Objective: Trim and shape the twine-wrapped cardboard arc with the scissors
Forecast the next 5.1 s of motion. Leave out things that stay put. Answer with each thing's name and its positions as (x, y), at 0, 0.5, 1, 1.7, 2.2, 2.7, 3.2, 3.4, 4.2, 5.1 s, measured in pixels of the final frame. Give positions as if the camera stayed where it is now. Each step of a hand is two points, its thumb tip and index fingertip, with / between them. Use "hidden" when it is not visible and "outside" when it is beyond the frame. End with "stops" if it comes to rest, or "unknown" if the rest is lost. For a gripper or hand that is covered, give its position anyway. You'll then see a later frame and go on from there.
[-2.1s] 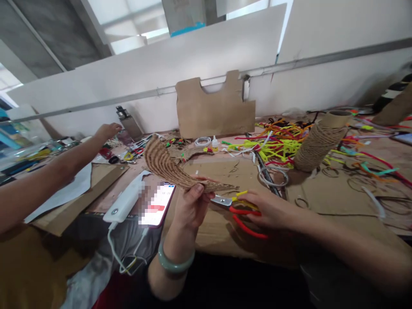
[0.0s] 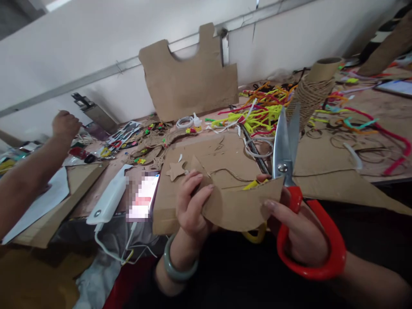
twine-wrapped cardboard arc: (237, 209) (261, 214) (265, 217) (265, 214) (263, 214) (263, 212) (267, 216) (270, 219) (267, 216) (262, 217)
red and yellow handled scissors: (287, 182) (344, 191) (283, 213) (280, 208) (281, 207) (280, 204) (279, 204) (278, 205) (275, 205) (271, 207)
left hand: (212, 197)/(213, 188) (223, 200)/(224, 188) (223, 204)/(223, 195) (222, 199)/(220, 192) (219, 197)/(216, 191) (219, 199)/(218, 191) (221, 202)/(221, 196) (223, 204)/(224, 196) stops
right hand: (265, 198)/(250, 180) (290, 200)/(293, 171) (296, 243)/(282, 221) (290, 231)/(281, 204) (294, 220)/(276, 201) (285, 228)/(278, 207) (287, 228)/(273, 198) (286, 227)/(270, 201) (281, 227)/(266, 205) (282, 223)/(263, 206)

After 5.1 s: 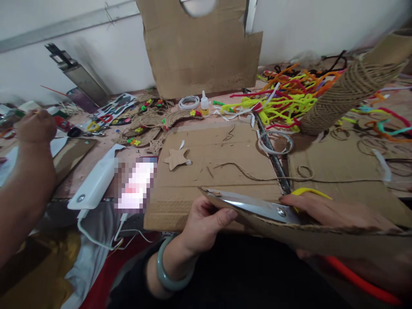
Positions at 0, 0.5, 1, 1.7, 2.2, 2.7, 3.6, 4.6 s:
twine-wrapped cardboard arc: (293, 237) (275, 217) (251, 202) (240, 170) (238, 160) (238, 165) (250, 151) (255, 147)
red and yellow handled scissors: (291, 215) (258, 197) (231, 182) (236, 185) stops
left hand: (235, 212)/(236, 201) (224, 199)/(224, 189) (212, 190)/(209, 182) (216, 203)/(218, 189) (225, 189)/(219, 185) (222, 187)/(218, 189) (222, 186)/(224, 189) (216, 187)/(222, 196)

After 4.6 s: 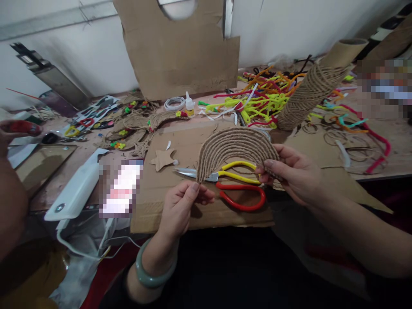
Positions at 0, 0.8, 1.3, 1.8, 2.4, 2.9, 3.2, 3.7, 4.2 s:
twine-wrapped cardboard arc: (233, 143) (221, 159) (222, 158) (221, 157) (223, 158) (224, 149) (218, 150) (211, 124) (196, 133)
left hand: (199, 183)/(206, 192) (206, 186)/(210, 195) (205, 186)/(209, 195) (204, 186)/(209, 196) (200, 186)/(204, 193) (195, 184)/(197, 194) (190, 184)/(194, 194) (173, 139)/(169, 126) (246, 187)/(247, 184)
right hand: (262, 162)/(260, 154) (250, 175)/(243, 166) (244, 181)/(247, 186) (242, 179)/(245, 184) (252, 176)/(255, 191) (252, 176)/(256, 188) (251, 170)/(251, 176) (237, 137)/(237, 137) (219, 140)/(216, 139)

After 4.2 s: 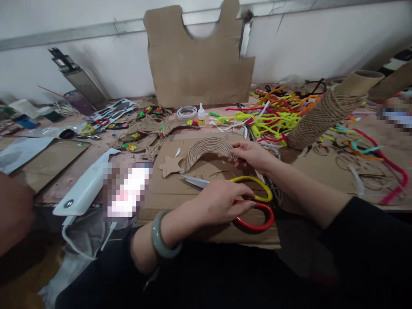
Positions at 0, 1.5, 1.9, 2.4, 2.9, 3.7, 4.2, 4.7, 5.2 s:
thin white tape roll: (270, 151) hidden (268, 153) (266, 134) (237, 142) (246, 136) (247, 140) (248, 141) (253, 119)
left hand: (255, 205)/(256, 202) (205, 189)/(203, 183) (215, 171)/(203, 170) (230, 159)/(224, 151) (227, 137)/(228, 143) (236, 143)/(239, 147) (239, 147)/(243, 146) (233, 138)/(234, 149) (217, 131)/(217, 133)
right hand: (229, 153)/(225, 151) (237, 152)/(234, 149) (265, 156)/(264, 156) (267, 147)/(263, 151) (242, 141)/(236, 138) (245, 139)/(244, 135) (245, 138)/(244, 143) (247, 141)/(244, 147) (256, 133)/(252, 136)

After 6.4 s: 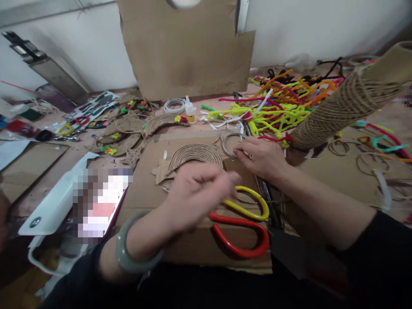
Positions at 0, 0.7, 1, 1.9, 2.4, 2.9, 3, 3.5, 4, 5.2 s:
twine-wrapped cardboard arc: (195, 152) (195, 152) (195, 152) (195, 139) (184, 258) (198, 279) (199, 280) (200, 292) (204, 293) (198, 281)
red and yellow handled scissors: (214, 209) (214, 209) (214, 209) (214, 209) (214, 209) (214, 209) (214, 209) (214, 209) (211, 205) (262, 255)
left hand: (235, 176)/(231, 200) outside (207, 257)/(197, 283) (171, 251)/(169, 274) (181, 239)/(190, 233) (178, 239)/(190, 231) (179, 238)/(189, 236) (184, 235)/(193, 238) (175, 226)/(179, 230) (163, 237)/(170, 235)
right hand: (237, 151)/(237, 151) (237, 153)/(237, 153) (229, 160)/(228, 151) (208, 146)/(212, 130) (181, 254)/(171, 210) (193, 235)/(199, 238) (190, 240)/(194, 239) (191, 225)/(199, 236) (224, 229)/(224, 217) (259, 290)/(249, 239)

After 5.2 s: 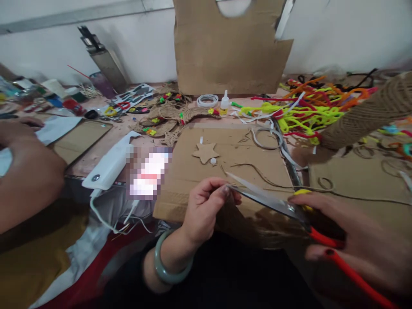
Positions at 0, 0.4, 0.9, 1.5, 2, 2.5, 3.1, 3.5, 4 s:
twine-wrapped cardboard arc: (248, 227) (244, 228) (248, 230) (251, 248) (250, 241) (242, 227) (233, 165) (257, 184) (248, 175)
red and yellow handled scissors: (301, 215) (299, 219) (301, 221) (264, 172) (261, 169) (269, 170) stops
left hand: (224, 187)/(226, 189) (223, 191)/(223, 189) (223, 192)/(226, 194) (223, 188)/(222, 193) (227, 183)/(224, 192) (215, 167)/(213, 168) (236, 183)/(236, 182) (247, 202)/(242, 202) (226, 182)/(221, 171)
right hand: (296, 244)/(287, 205) (300, 242)/(294, 208) (308, 240)/(293, 212) (267, 182)/(263, 168) (266, 179)/(264, 169) (286, 225)/(267, 230) (274, 190)/(259, 178) (293, 160)/(273, 159) (286, 179)/(274, 179)

